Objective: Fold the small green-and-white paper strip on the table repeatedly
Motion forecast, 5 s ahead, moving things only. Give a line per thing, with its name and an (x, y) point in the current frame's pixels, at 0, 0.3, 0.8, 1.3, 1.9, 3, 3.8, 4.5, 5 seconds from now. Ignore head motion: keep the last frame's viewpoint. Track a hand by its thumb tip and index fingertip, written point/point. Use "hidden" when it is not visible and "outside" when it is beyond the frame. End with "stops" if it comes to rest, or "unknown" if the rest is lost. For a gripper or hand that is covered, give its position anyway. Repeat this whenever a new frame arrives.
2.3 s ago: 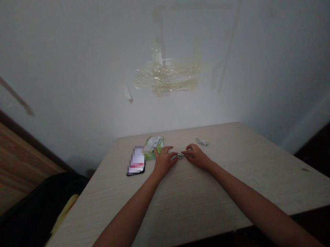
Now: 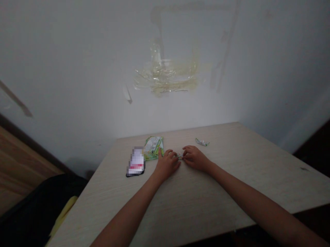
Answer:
right hand: (185, 160)/(183, 161) (185, 159)/(183, 161) (185, 161)/(182, 161) (184, 160)/(182, 161) (184, 160)/(181, 160) (184, 159)/(181, 159) (183, 155)/(181, 154) stops

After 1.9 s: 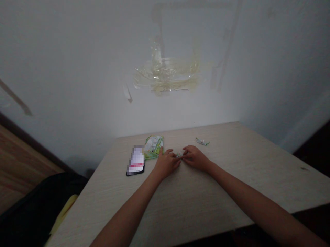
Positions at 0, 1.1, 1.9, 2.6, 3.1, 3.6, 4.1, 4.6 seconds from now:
left hand: (179, 162)/(182, 160) (179, 162)/(181, 161) (179, 159)/(180, 159) (179, 158)/(179, 157) (178, 158)/(177, 156) (177, 158)/(178, 157) (177, 156)/(178, 153) (179, 155)/(178, 155)
right hand: (184, 159)/(181, 159) (184, 159)/(181, 158) (183, 154)/(181, 154) stops

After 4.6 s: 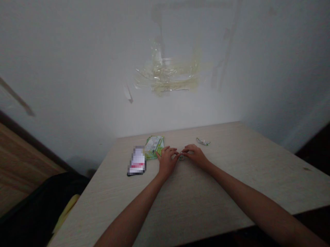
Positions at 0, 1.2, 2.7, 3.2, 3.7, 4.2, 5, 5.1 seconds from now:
left hand: (179, 155)/(179, 155) (179, 154)/(179, 154) (172, 151)/(173, 152) (174, 155)/(175, 156) (177, 157)/(177, 156) (179, 157)/(176, 156) (180, 155)/(174, 156) (180, 156)/(174, 156)
right hand: (183, 153)/(182, 153) (183, 153)/(183, 153) (189, 147)/(188, 148) (190, 150)/(189, 151) (187, 152)/(184, 151) (185, 155)/(185, 151) (184, 152)/(186, 151) (185, 152)/(187, 152)

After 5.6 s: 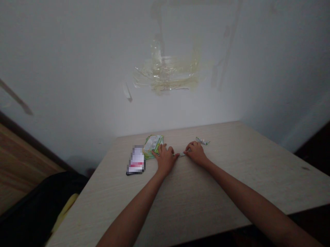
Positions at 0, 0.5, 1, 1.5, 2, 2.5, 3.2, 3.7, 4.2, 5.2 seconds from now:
left hand: (178, 154)/(173, 153) (181, 157)/(181, 155) (180, 157)/(179, 158) (180, 159)/(179, 156) (180, 158)/(178, 155) (180, 158)/(179, 155) (180, 158)/(179, 152) unknown
right hand: (185, 152)/(186, 150) (185, 150)/(188, 147) (184, 153)/(182, 151) (184, 153)/(181, 150) (183, 155)/(181, 154) (183, 156)/(180, 155) (182, 156)/(180, 155) (182, 153)/(181, 152) (182, 152)/(180, 150) (182, 156)/(180, 157)

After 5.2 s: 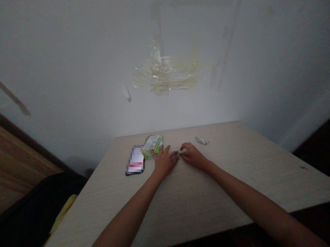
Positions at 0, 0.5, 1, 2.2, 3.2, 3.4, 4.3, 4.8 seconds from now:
right hand: (182, 156)/(179, 157) (182, 160)/(181, 162) (182, 161)/(181, 164) (183, 154)/(181, 153) (181, 151)/(180, 150) (182, 151)/(179, 149) (184, 153)/(182, 154) (182, 152)/(180, 150)

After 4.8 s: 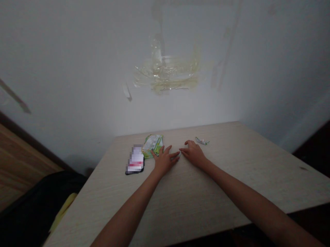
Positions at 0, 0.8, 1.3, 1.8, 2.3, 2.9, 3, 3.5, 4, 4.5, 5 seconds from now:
left hand: (179, 158)/(179, 153) (179, 157)/(179, 152) (178, 157)/(178, 152) (178, 157)/(177, 152) (176, 154)/(173, 151) stops
right hand: (182, 152)/(180, 150) (184, 153)/(181, 153) (183, 156)/(181, 157) (183, 160)/(182, 162) (182, 157)/(180, 157) (181, 159)/(179, 161) stops

